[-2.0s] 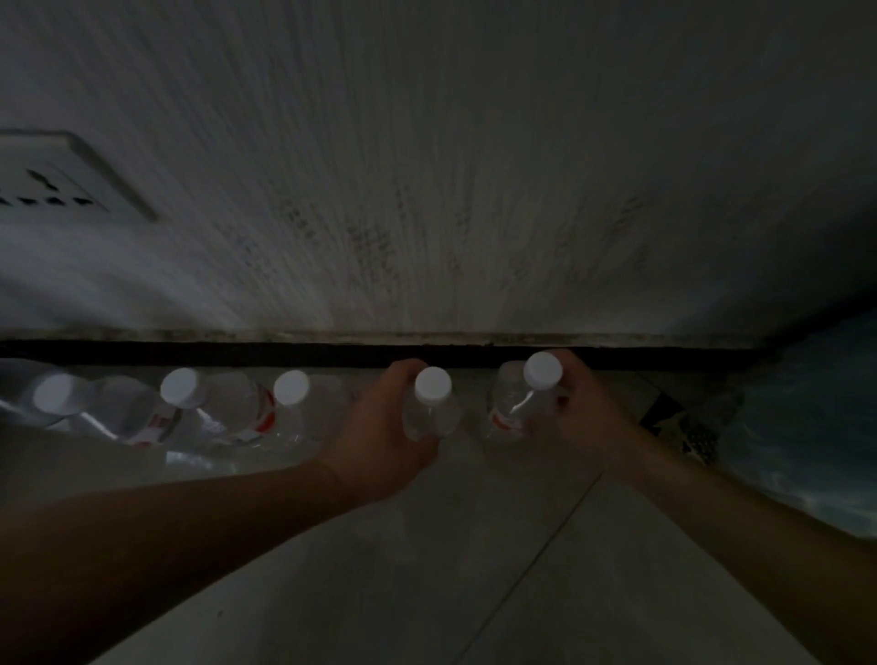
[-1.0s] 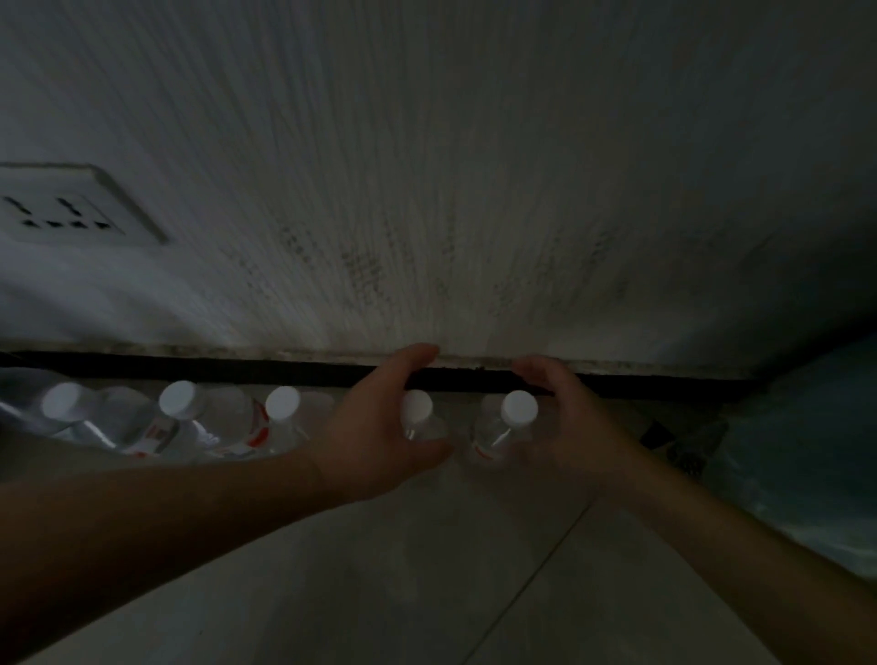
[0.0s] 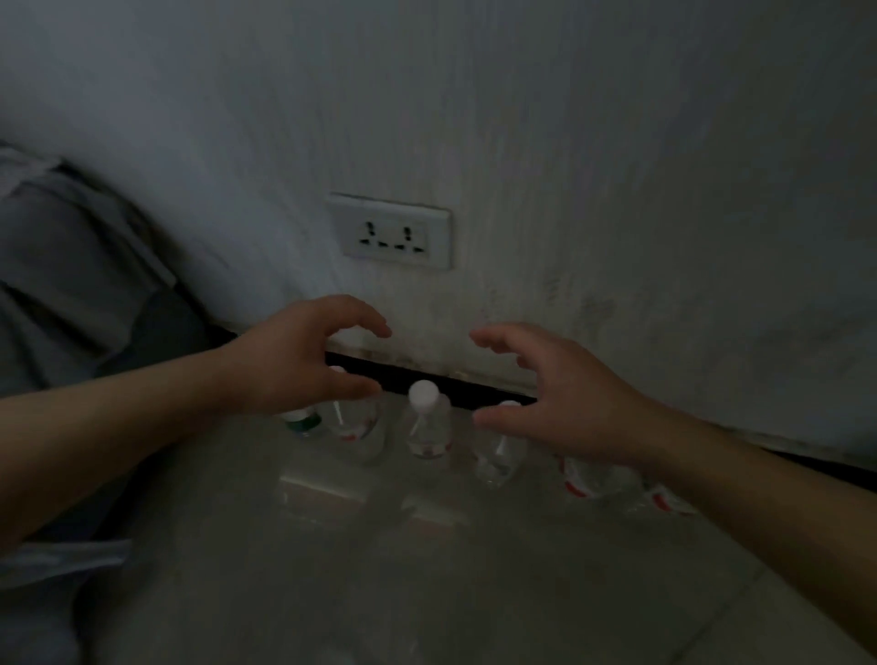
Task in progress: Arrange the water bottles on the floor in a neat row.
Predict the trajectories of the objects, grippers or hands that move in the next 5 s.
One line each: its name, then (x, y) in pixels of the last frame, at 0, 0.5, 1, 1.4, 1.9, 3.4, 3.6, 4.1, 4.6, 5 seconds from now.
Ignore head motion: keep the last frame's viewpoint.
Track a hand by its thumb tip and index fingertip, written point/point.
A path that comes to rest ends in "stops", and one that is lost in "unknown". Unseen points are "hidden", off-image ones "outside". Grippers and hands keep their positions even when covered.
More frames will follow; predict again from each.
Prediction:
green-capped water bottle: (302, 417) (302, 417) (277, 385) (278, 389) (281, 369) (263, 352) (263, 353) (258, 353) (256, 352) (275, 345)
white-capped red-label water bottle: (354, 415) (354, 415) (335, 411) (340, 405) (343, 382) (306, 361) (305, 361) (302, 359) (300, 359) (317, 345)
left hand: (382, 389)/(395, 335) (284, 371)/(295, 327) (285, 361)/(283, 339) (277, 366)/(283, 347) (273, 347)/(292, 333) (277, 327)/(288, 296) (274, 331)/(287, 301) (271, 331)/(282, 301) (272, 334)/(282, 299) (282, 325)/(284, 283)
right hand: (468, 411)/(468, 326) (359, 387)/(358, 332) (324, 399)/(318, 380) (333, 391)/(327, 379) (343, 369)/(328, 344) (313, 330)/(304, 316) (315, 335)/(303, 318) (315, 340)/(306, 323) (317, 342)/(309, 320) (311, 338)/(314, 299)

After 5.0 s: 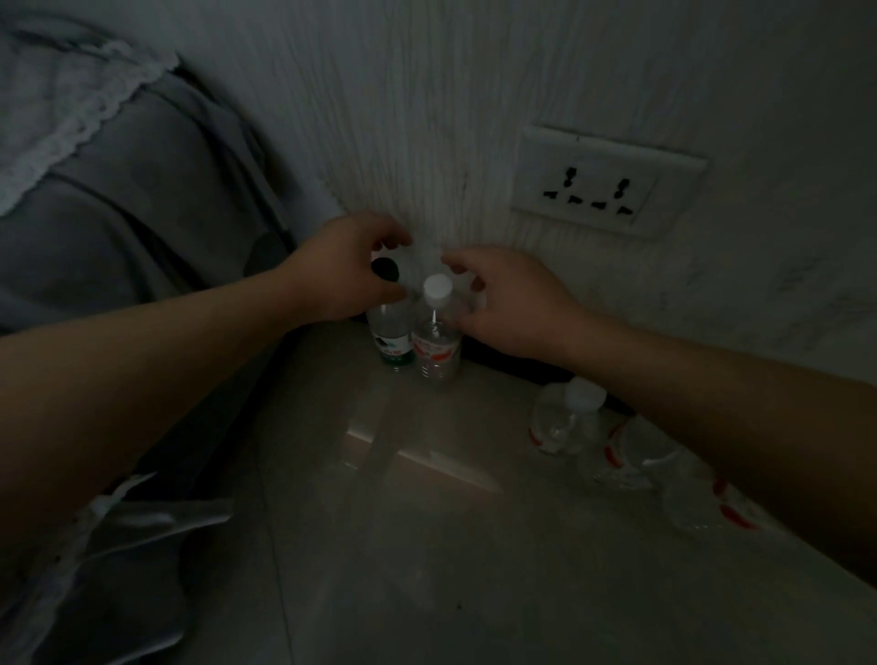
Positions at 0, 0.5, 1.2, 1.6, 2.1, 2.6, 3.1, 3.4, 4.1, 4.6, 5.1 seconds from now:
white-capped red-label water bottle: (565, 417) (565, 417) (565, 417) (564, 424) (561, 422) (530, 392) (527, 393) (523, 388) (519, 388) (519, 401) (523, 407)
white-capped red-label water bottle: (637, 454) (637, 454) (637, 454) (639, 449) (635, 444) (605, 410) (597, 408) (596, 410) (591, 401) stops
left hand: (405, 289)/(408, 238) (511, 282)/(505, 217) (624, 426)/(622, 373) (603, 413)/(608, 375) (588, 414)/(599, 388) (543, 373)/(564, 367) (534, 388)/(567, 354) (565, 381)/(540, 339) (522, 367)/(547, 344) (513, 386)/(553, 363) (569, 367)/(525, 346)
right hand: (443, 308)/(444, 262) (543, 332)/(535, 267) (681, 435)/(660, 386) (688, 451)/(657, 406) (676, 437)/(650, 401) (625, 401)/(623, 373) (610, 401)/(610, 368) (625, 410)/(587, 376) (609, 378)/(589, 353) (596, 384)/(577, 356) (594, 385)/(579, 359)

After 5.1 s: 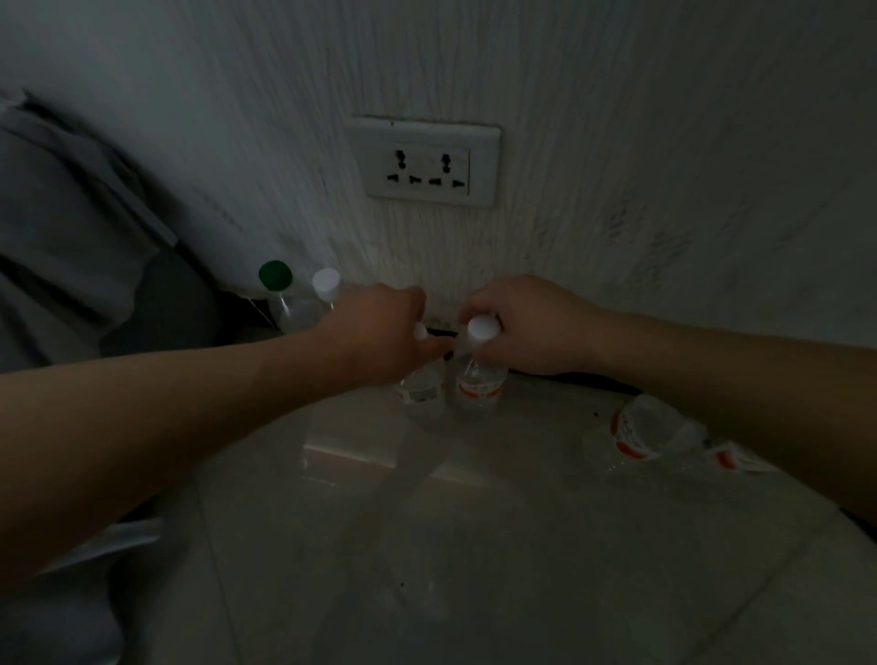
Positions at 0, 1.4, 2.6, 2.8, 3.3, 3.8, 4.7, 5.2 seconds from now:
white-capped red-label water bottle: (423, 381) (391, 343) (390, 341) (389, 342) (388, 341) (410, 360) stops
white-capped red-label water bottle: (481, 366) (438, 341) (437, 343) (437, 343) (437, 342) (450, 366) stops
white-capped red-label water bottle: (737, 458) (737, 458) (737, 458) (737, 458) (737, 458) (737, 458) (755, 440) (743, 438)
left hand: (452, 335)/(412, 323) (387, 304)/(402, 288) (382, 312)/(399, 283) (382, 308)/(398, 283) (388, 309)/(401, 271) (480, 326)/(484, 264) (710, 441)/(756, 392) (708, 428)/(704, 410)
right hand: (474, 347)/(463, 327) (434, 303)/(428, 292) (432, 310)/(427, 297) (437, 316)/(427, 299) (431, 313)/(428, 279) (519, 343)/(508, 275) (791, 424)/(772, 368) (804, 433)/(770, 398)

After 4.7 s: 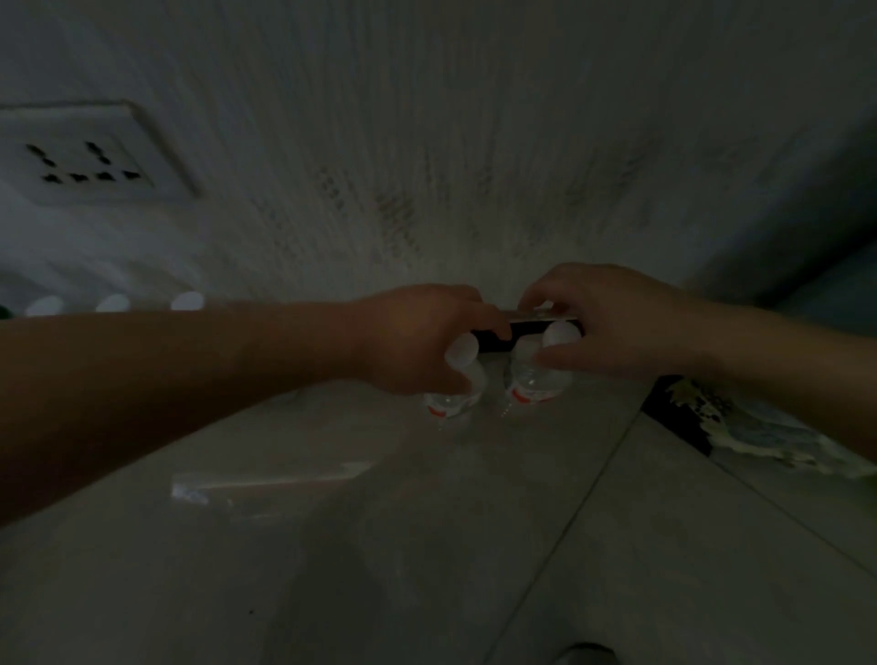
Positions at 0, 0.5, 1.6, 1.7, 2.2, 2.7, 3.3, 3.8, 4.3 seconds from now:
white-capped red-label water bottle: (454, 380) (451, 381) (334, 342) (324, 340) (302, 342) (305, 349) stops
white-capped red-label water bottle: (540, 370) (537, 370) (398, 346) (384, 343) (342, 339) stops
left hand: (471, 384)/(507, 328) (463, 373)/(472, 356) (320, 317)/(325, 279) (309, 311)/(312, 276) (279, 313)/(275, 283) (285, 319)/(274, 292) (286, 316)/(273, 292) (288, 321)/(278, 284) (276, 320)/(265, 260)
right hand: (532, 351)/(517, 303) (551, 356)/(526, 331) (393, 315)/(374, 294) (377, 311)/(359, 291) (325, 309)/(312, 289) (319, 309)/(312, 293) (319, 310)/(306, 291) (322, 318)/(304, 284) (311, 333)/(291, 282)

